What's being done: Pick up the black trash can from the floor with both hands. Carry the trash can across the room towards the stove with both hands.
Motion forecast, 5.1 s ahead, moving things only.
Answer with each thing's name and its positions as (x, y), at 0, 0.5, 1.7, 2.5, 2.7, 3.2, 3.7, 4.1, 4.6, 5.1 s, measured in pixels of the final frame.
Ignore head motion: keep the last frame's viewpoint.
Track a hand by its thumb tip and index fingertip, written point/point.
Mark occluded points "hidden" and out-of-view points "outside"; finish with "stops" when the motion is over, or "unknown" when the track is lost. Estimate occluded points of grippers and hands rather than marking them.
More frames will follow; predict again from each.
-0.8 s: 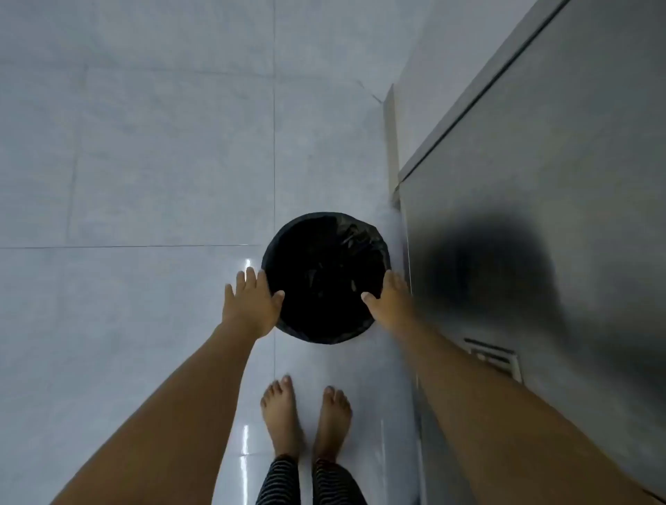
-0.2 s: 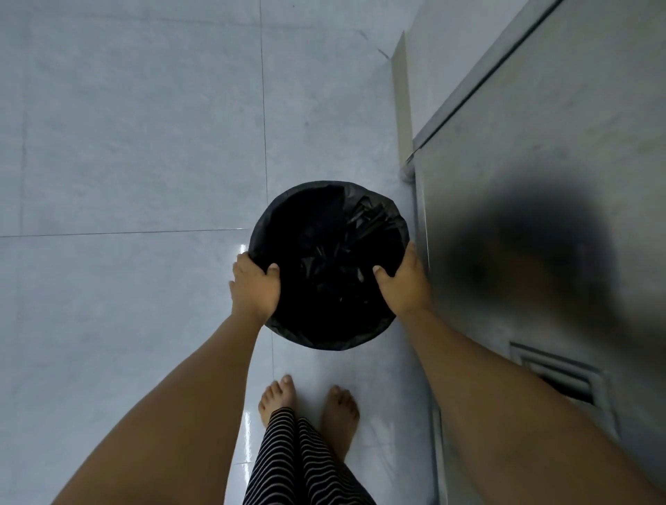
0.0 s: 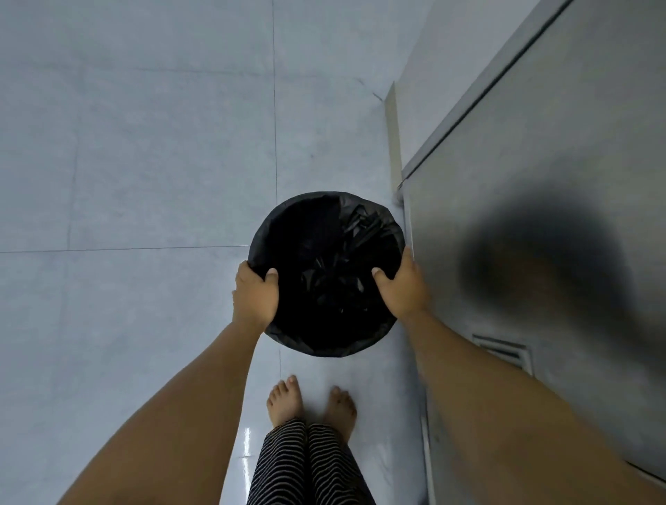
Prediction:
black bag-lined trash can: (327, 274) (306, 268) outside outside outside outside outside outside outside outside
left hand: (284, 302)/(275, 300) (176, 277)/(158, 261) outside outside outside outside outside outside outside outside
right hand: (376, 266)/(407, 246) (411, 215)/(471, 168) outside outside outside outside outside outside outside outside

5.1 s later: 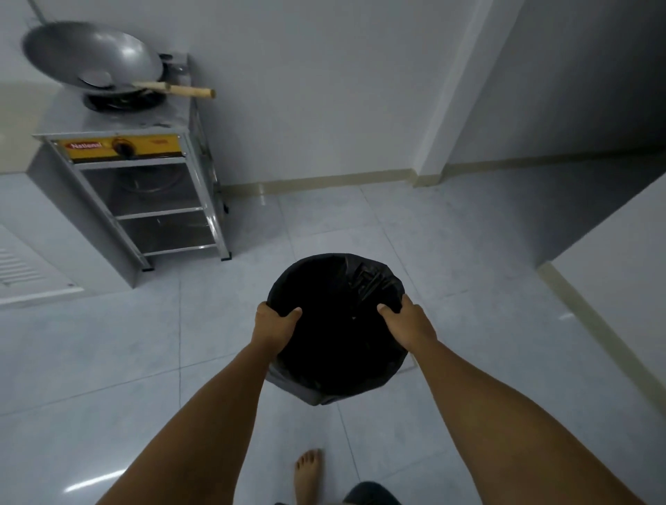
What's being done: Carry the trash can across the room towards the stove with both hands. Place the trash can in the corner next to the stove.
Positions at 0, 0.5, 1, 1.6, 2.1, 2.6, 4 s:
black bag-lined trash can: (336, 328) (315, 241) (291, 183) (269, 176) (273, 209) (271, 213) (264, 186)
left hand: (300, 307)/(273, 306) (284, 224)/(263, 229) (265, 169)/(246, 180) (249, 168)/(238, 180) (254, 204)/(248, 213) (254, 214)/(240, 215) (251, 187)/(237, 186)
right hand: (379, 304)/(398, 297) (347, 218)/(362, 216) (315, 164)/(328, 164) (287, 162)/(301, 161) (288, 200)/(298, 197) (288, 209)/(297, 202) (280, 182)/(289, 177)

